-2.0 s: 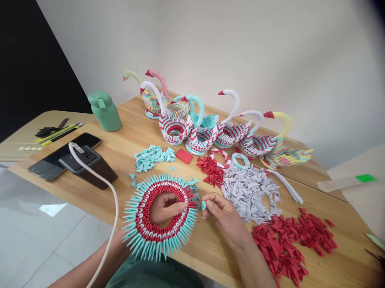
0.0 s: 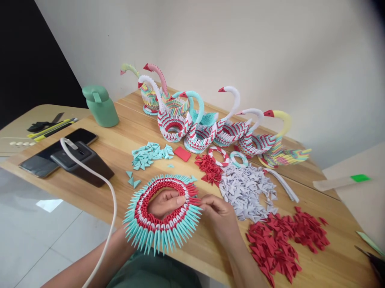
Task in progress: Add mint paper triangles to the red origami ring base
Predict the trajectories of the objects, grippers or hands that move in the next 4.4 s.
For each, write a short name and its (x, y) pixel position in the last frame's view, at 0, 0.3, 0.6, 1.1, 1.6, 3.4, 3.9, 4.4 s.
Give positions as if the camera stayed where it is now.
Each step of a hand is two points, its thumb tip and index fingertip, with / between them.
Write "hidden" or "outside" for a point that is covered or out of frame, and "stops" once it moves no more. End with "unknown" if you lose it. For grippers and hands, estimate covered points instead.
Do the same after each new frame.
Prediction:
red, white and mint origami ring: hidden (166, 216) (166, 218) (165, 217) (165, 216) (153, 216) hidden hidden
mint paper triangle: (199, 208) (207, 204) (206, 205) (205, 207) (205, 206) hidden hidden hidden
right hand: (199, 202)/(199, 207) (211, 198)/(208, 202) (208, 199)/(206, 204) (207, 200)/(204, 206) (207, 200)/(205, 205) (215, 188)/(208, 189) (203, 187)/(194, 182) (202, 192)/(201, 196)

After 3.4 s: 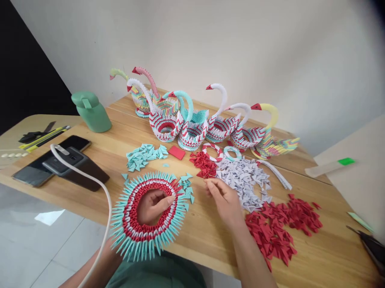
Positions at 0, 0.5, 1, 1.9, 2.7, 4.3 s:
red, white and mint origami ring: (149, 214) hidden hidden (154, 219) (159, 216) (159, 218)
right hand: (209, 182)/(203, 184) (198, 182)/(189, 178) (198, 187)/(197, 192) (196, 190)/(188, 186) (197, 191)/(194, 191) (201, 192)/(204, 195)

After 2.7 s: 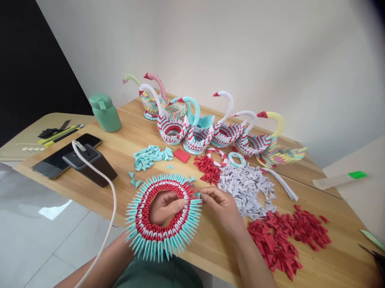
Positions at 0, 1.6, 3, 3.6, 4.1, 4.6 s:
mint paper triangle: (198, 195) (203, 194) (199, 206) (200, 212) (200, 212) (196, 204)
left hand: (188, 200)/(192, 207) (191, 209)/(183, 217) (190, 210)/(182, 216) (189, 205)/(174, 217) (186, 201)/(178, 216) (191, 204)/(180, 212)
right hand: (201, 194)/(198, 194) (205, 195)/(208, 198) (200, 204)/(201, 205) (200, 209)/(201, 211) (200, 210)/(201, 211) (197, 202)/(199, 204)

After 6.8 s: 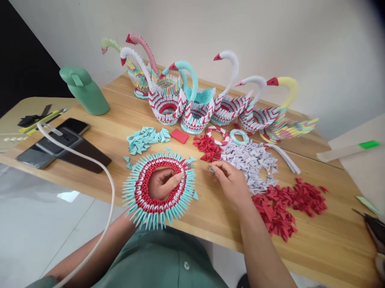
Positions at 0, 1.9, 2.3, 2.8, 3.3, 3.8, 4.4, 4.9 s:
red, white and mint origami ring: (159, 189) (162, 195) (158, 194) (158, 203) (161, 195) stops
mint paper triangle: (211, 169) (252, 250) (208, 162) (212, 166) (203, 175) (201, 178) stops
left hand: (183, 172)/(171, 186) (186, 183)/(174, 195) (184, 179)/(173, 193) (170, 220)/(178, 212) (191, 183)/(190, 184) (191, 184)/(175, 196) (187, 183)/(175, 195) (186, 186)/(177, 194)
right hand: (211, 166)/(208, 169) (245, 234)/(238, 215) (205, 165)/(203, 161) (212, 164)/(210, 166) (205, 172)/(201, 173) (202, 175)/(202, 177) (201, 178)/(201, 181) (201, 177)/(201, 180)

